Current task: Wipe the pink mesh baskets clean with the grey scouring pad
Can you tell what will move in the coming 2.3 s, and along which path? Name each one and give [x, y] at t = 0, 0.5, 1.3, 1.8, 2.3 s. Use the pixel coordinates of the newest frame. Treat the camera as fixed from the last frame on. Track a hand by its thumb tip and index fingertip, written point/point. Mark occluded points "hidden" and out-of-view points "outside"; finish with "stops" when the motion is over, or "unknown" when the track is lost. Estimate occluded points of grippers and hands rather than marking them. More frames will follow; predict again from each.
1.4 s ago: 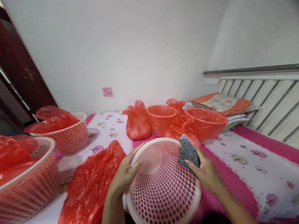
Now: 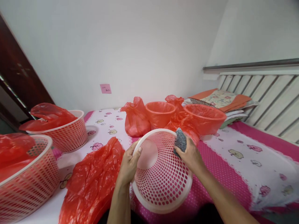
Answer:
pink mesh basket: [161, 170] [164, 169] [166, 161] [160, 155] [157, 156]
grey scouring pad: [180, 142] [190, 176] hidden hidden [209, 188]
left hand: [143, 146]/[145, 139] [146, 145]/[147, 139] [153, 147]/[154, 139] [135, 144]/[136, 140] [131, 143]/[134, 139]
right hand: [175, 145]/[181, 133] [184, 169]/[186, 167] unknown

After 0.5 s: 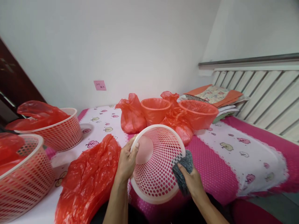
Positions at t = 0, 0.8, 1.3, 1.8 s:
pink mesh basket: [157, 163] [160, 155] [154, 150] [151, 151]
grey scouring pad: [183, 169] hidden hidden [200, 179]
left hand: [140, 141]/[141, 135] [147, 143]/[148, 135] [130, 140]/[130, 137] [125, 140]/[128, 136]

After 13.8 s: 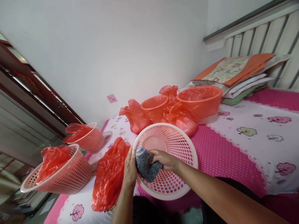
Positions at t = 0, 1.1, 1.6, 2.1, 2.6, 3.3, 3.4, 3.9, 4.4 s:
pink mesh basket: [165, 161] [173, 170] [169, 167] [169, 166] [160, 158] [150, 145] [148, 141] [144, 137] [144, 137]
grey scouring pad: [147, 164] [152, 160] [151, 166] [155, 177] [157, 167] [156, 154] [155, 153] [154, 149] [148, 160]
left hand: [134, 148]/[136, 143] [145, 160]/[146, 153] [138, 158]/[139, 151] [138, 156]/[139, 150] [132, 147]/[132, 142] [127, 136]/[128, 135] [126, 133]/[126, 132] [146, 159]/[154, 152] [143, 161]/[136, 153]
right hand: [149, 165]/[143, 160] [146, 159]/[146, 161] [151, 167]/[145, 164] [152, 170]/[148, 168] [161, 158]/[154, 155] [159, 142]/[153, 141] unknown

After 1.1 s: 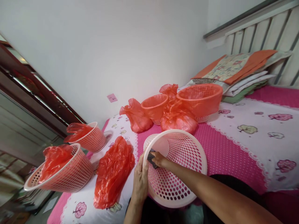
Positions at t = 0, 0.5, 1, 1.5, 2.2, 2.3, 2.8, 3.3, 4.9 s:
pink mesh basket: [174, 167] [169, 165] [169, 164] [161, 156] [150, 143] [149, 140] [144, 135] stops
grey scouring pad: [152, 159] [152, 164] [156, 175] [158, 165] [156, 152] [156, 152] [154, 147] [148, 158] hidden
left hand: [146, 158]/[147, 151] [138, 157]/[140, 149] [139, 155]/[140, 148] [132, 146]/[133, 141] [127, 134]/[129, 134] [126, 132]/[126, 131] [146, 157]/[155, 150] [144, 159]/[137, 151] [134, 159]/[130, 153]
right hand: [147, 157]/[147, 159] [152, 165]/[145, 162] [152, 168]/[149, 166] [162, 156]/[154, 153] [160, 141]/[154, 139] unknown

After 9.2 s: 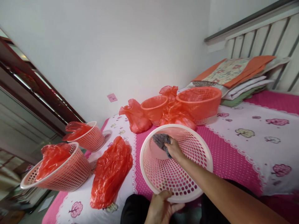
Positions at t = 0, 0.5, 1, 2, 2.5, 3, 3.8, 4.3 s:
pink mesh basket: [175, 163] [180, 167] [174, 165] [172, 159] [177, 162] [180, 165] [175, 160] [173, 160]
grey scouring pad: [162, 143] [158, 151] [154, 160] [159, 147] [162, 141] [160, 148] [157, 161] [157, 170]
left hand: [174, 192]/[172, 186] [176, 198]/[176, 189] [171, 196]/[170, 185] [169, 187]/[167, 183] [170, 189]/[172, 182] [175, 194]/[174, 186] [174, 187]/[173, 184] [175, 194]/[169, 181]

